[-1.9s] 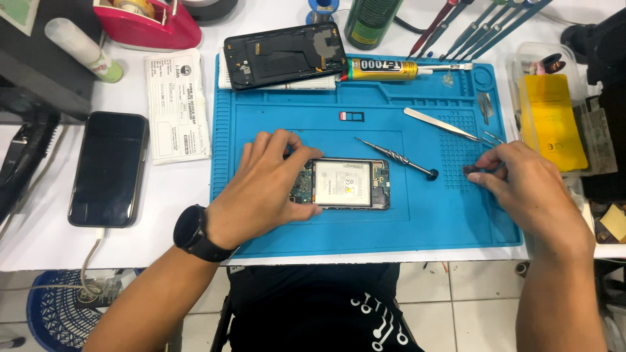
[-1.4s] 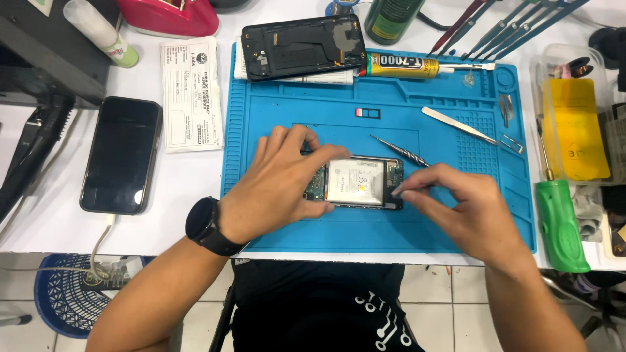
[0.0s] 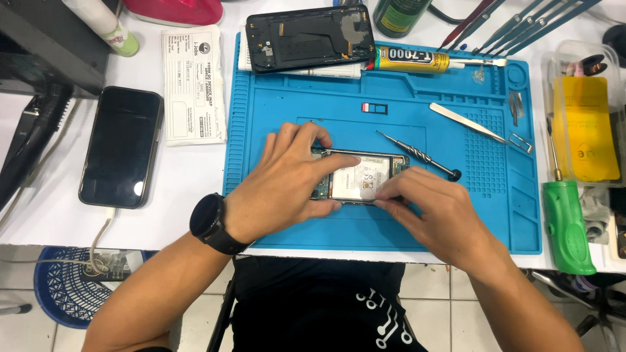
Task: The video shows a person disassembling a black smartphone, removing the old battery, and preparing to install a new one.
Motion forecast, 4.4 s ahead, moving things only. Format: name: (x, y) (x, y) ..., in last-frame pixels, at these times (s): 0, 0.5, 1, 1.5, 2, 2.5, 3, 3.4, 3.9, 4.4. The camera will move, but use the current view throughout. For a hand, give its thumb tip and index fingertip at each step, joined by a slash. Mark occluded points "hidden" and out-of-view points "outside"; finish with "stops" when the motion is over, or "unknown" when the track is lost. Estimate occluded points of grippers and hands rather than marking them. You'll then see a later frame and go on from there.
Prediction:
white phone battery: (360, 178) (360, 178) (360, 178) (361, 178) (362, 178) (363, 176) (369, 170) (376, 156) (376, 151) (382, 141)
small dark pry pick: (373, 202) (373, 204) (372, 206) (372, 207) (372, 208) (372, 207) (374, 202) (395, 199) (437, 187) (476, 174)
precision screwdriver with black cap: (421, 155) (421, 155) (421, 155) (421, 155) (421, 155) (421, 155) (421, 155) (421, 155) (421, 155) (473, 142)
left hand: (338, 207)/(355, 160) (344, 202)/(359, 157) (346, 204)/(361, 154) (348, 206)/(360, 154) (351, 205)/(358, 154) (351, 202)/(353, 166) (358, 185)/(355, 164) (363, 155)/(354, 153) (350, 154)/(350, 155) (353, 140)/(359, 133)
right hand: (378, 202)/(382, 201) (379, 203)/(380, 204) (372, 204)/(386, 212) (378, 209)/(379, 211) (375, 221)/(375, 209) (376, 221)/(376, 209) (377, 221)/(376, 210) (408, 203)/(406, 203) (470, 170)/(483, 151) (473, 154)/(474, 139)

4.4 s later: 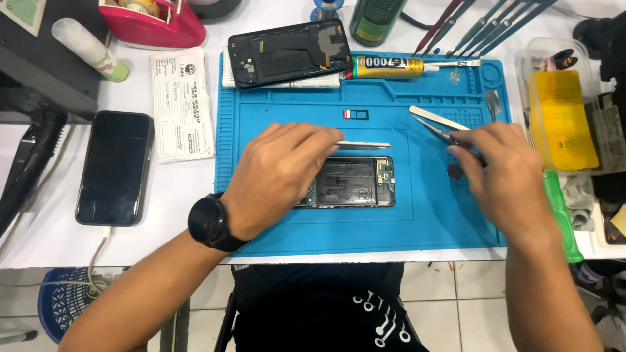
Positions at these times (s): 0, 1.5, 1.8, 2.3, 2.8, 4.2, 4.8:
opened smartphone chassis: (344, 182) (344, 182) (344, 182) (344, 182) (344, 182) (347, 174) (348, 164)
white phone battery: (360, 145) (439, 69) (441, 71) (426, 78) (353, 131) (368, 119) (368, 119)
green phone motherboard: hidden (301, 189) (301, 189) (301, 189) (301, 189) (315, 167) (343, 124)
precision screwdriver with black cap: (450, 140) (470, 147) stops
SIM card tray: (356, 114) (356, 114) (356, 114) (319, 105) (307, 114) stops
left hand: (332, 146)/(337, 139) (340, 110)/(331, 112) (329, 102)/(339, 101) (301, 102)/(300, 103) (294, 111)/(291, 103) (309, 200)/(319, 138) (342, 144)/(329, 103)
right hand: (453, 152)/(453, 137) (452, 106)/(464, 94) (450, 108)/(466, 96) (438, 115)/(456, 99) (374, 152)/(382, 131) (363, 160)/(354, 145) (375, 149)/(371, 152)

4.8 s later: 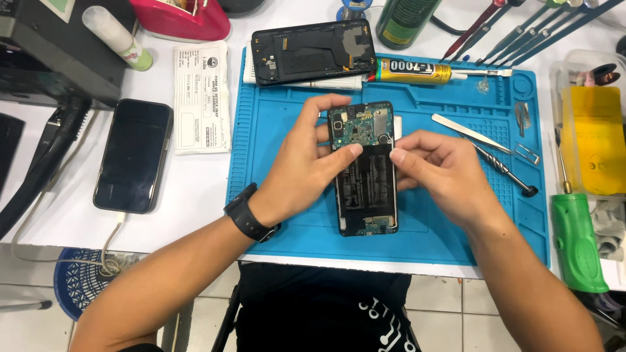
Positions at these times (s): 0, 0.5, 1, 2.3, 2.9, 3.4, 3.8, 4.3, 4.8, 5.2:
opened smartphone chassis: (364, 169) (361, 178) (363, 178) (365, 181) (354, 186) (347, 201) (342, 201) (340, 203) (338, 206) (335, 207)
green phone motherboard: (362, 127) (362, 140) (364, 140) (367, 143) (366, 147) (362, 158) (351, 158) (352, 162) stops
left hand: (359, 148)/(349, 105) (358, 161)/(351, 117) (360, 163)/(353, 118) (363, 164)/(358, 123) (357, 154)/(362, 146) (356, 159)/(365, 146) (351, 160)/(355, 158) (353, 163)/(353, 164) (352, 161)/(347, 169) (349, 165)/(345, 170)
right hand: (393, 155)/(388, 157) (409, 144)/(396, 135) (417, 141)/(403, 131) (416, 140)/(402, 138) (529, 124)/(523, 122) (405, 153)/(406, 145) (365, 150)/(366, 142) (366, 153)/(367, 149) (367, 156)/(363, 147) (363, 158)/(364, 153)

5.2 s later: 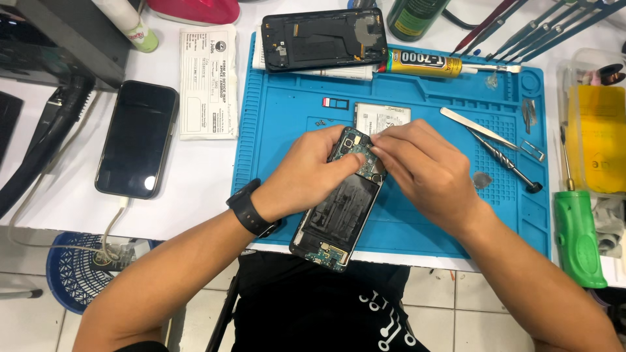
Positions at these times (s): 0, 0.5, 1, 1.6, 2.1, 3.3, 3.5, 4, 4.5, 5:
opened smartphone chassis: (341, 198) (336, 202) (334, 203) (336, 202) (335, 204) (328, 182) (309, 154) (322, 160) (338, 173) (343, 178)
green phone motherboard: (362, 155) (357, 159) (356, 159) (357, 158) (356, 159) (349, 136) (317, 102) (331, 113) (353, 129) (360, 136)
tiny black camera module: hidden hidden hidden hidden (365, 145) (389, 123) (369, 132) (367, 132) hidden hidden
left hand: (359, 155)/(354, 161) (359, 152)/(346, 165) (355, 150)/(350, 165) (358, 150)/(351, 165) (360, 149)/(351, 165) (345, 128)/(346, 139) (301, 96)/(311, 102) (322, 114)/(331, 107) (341, 153)/(357, 116) (346, 158)/(353, 129)
right hand: (375, 148)/(376, 143) (371, 154)/(373, 147) (371, 146)/(368, 150) (369, 145)/(371, 149) (372, 140)/(372, 149) (398, 121)/(396, 125) (380, 130)/(377, 134) (378, 129)/(375, 130) (387, 131)/(384, 120) (395, 128)/(387, 119)

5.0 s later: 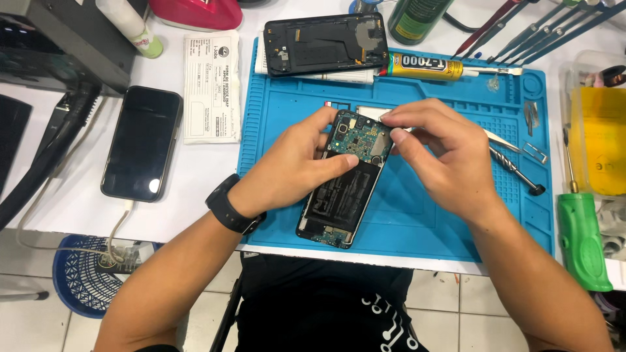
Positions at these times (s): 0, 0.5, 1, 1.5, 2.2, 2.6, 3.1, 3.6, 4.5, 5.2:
opened smartphone chassis: (344, 181) (342, 176) (344, 180) (348, 182) (344, 177) (342, 180) (345, 188) (343, 185) (343, 210) (352, 202)
green phone motherboard: (361, 139) (358, 136) (360, 138) (364, 138) (361, 131) (364, 135) (376, 131) (391, 124) (392, 137) (387, 131)
left hand: (346, 161)/(353, 132) (347, 158)/(357, 127) (347, 162)/(354, 133) (365, 160)/(364, 91) (358, 136)/(342, 140) (362, 142)/(357, 131) (368, 160)/(364, 114) (357, 152)/(359, 114) (369, 204)/(348, 184) (384, 171)/(368, 98)
right hand: (395, 131)/(388, 122) (394, 131)/(386, 122) (388, 134)/(386, 126) (393, 138)/(393, 130) (385, 154)/(389, 138) (384, 156)/(385, 137) (394, 143)/(400, 132) (417, 121)/(423, 125) (429, 131)/(424, 136) (416, 131)/(419, 132)

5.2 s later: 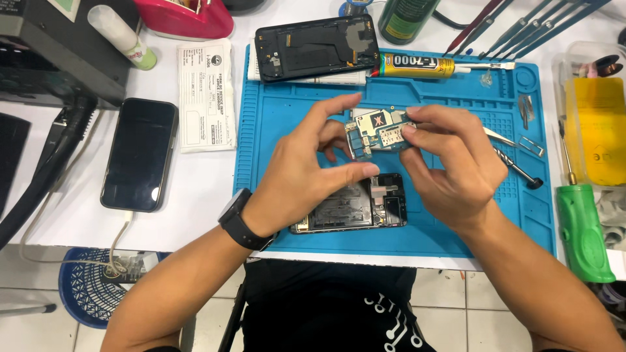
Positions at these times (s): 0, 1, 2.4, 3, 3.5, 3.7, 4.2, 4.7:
green phone motherboard: (379, 131) (336, 132) (339, 142) (348, 149) stops
flat metal spudger: (486, 66) (480, 65) (574, 41) (465, 130) (473, 119) (471, 119) (455, 115) (446, 113)
left hand: (377, 171)/(359, 100) (344, 125)/(345, 137) (353, 137)/(356, 121) (362, 151)/(368, 129) stops
right hand: (408, 130)/(411, 131) (488, 62)/(493, 60) (549, 35)/(564, 44) (425, 132)/(422, 122) (439, 121)/(417, 121) (435, 122)/(414, 122) (427, 116)/(404, 123) (421, 113)/(401, 124)

